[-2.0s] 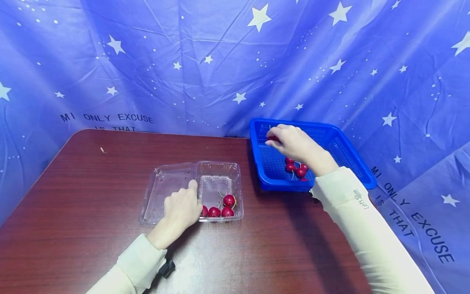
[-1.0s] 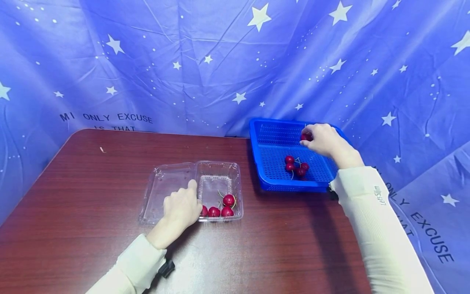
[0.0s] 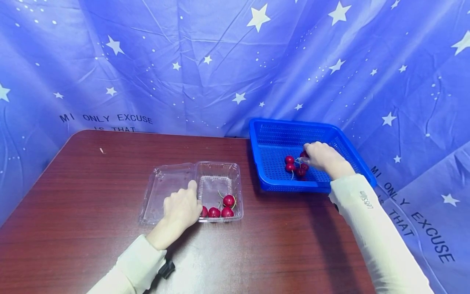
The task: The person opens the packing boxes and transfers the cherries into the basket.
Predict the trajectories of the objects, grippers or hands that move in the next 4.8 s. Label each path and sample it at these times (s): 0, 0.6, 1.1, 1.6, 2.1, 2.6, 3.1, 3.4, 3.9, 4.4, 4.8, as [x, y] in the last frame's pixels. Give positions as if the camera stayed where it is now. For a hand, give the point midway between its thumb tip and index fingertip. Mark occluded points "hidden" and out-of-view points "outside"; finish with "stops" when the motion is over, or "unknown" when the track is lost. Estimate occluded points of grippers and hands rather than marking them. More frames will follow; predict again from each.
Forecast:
red cherry: [304, 155] [302, 157] hidden hidden hidden [297, 165] stops
right hand: [311, 160] [308, 161] [306, 162] [306, 162] [303, 158] [297, 151] [279, 142] [265, 145] [242, 162] [229, 185] [228, 199]

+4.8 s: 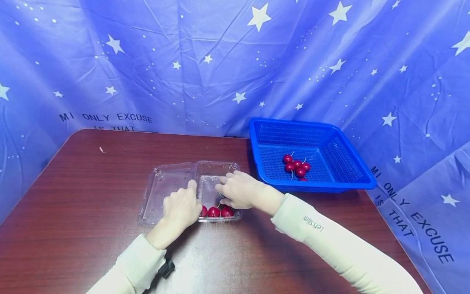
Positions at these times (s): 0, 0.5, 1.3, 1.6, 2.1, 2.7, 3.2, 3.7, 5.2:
red cherry: hidden hidden [226, 202] [225, 202] [225, 201] [224, 202] [223, 197] [223, 190] [246, 148]
right hand: [228, 198] [230, 202] [232, 204] [232, 202] [229, 202] [230, 202] [228, 199] [226, 192] [247, 150]

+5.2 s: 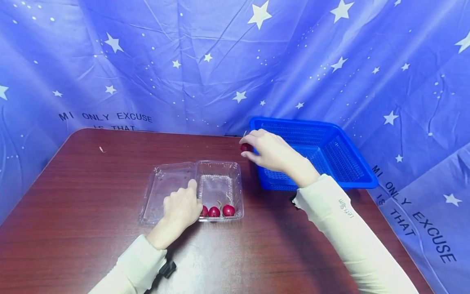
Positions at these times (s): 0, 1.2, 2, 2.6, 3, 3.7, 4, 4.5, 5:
red cherry: [247, 148] [282, 142] [289, 153] [291, 159] hidden hidden hidden [291, 167] [291, 167]
right hand: [247, 150] [283, 144] [293, 155] [297, 161] [296, 165] [296, 167] [297, 166] [295, 158] [293, 147]

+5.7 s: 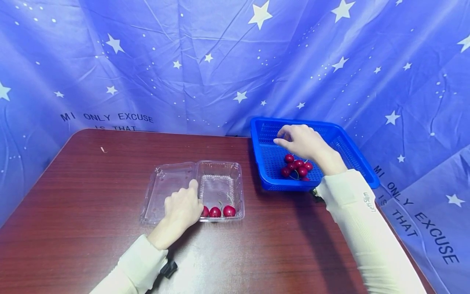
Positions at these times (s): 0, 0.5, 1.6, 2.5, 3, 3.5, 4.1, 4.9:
right hand: [283, 139] [269, 136] [234, 169] [222, 203] [222, 213] [221, 216] [221, 211] [218, 212]

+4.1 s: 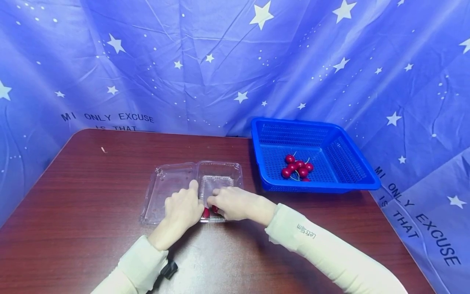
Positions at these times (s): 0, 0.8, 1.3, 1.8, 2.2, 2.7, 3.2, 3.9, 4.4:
red cherry: [214, 210] [215, 207] [216, 206] [218, 199] [219, 189] [224, 178] [237, 160] [255, 148] [270, 142]
right hand: [221, 211] [218, 212] [220, 211] [222, 204] [222, 195] [225, 183] [238, 164] [255, 150] [270, 144]

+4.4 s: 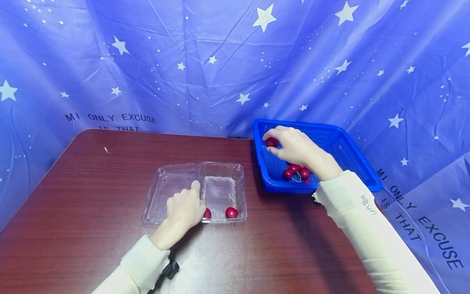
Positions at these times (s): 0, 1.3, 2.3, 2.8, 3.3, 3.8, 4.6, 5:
red cherry: [272, 143] [302, 147] [303, 158] [301, 162] [299, 166] stops
right hand: [272, 145] [304, 151] [306, 162] [304, 166] [301, 169] [301, 169] [299, 163] [296, 149]

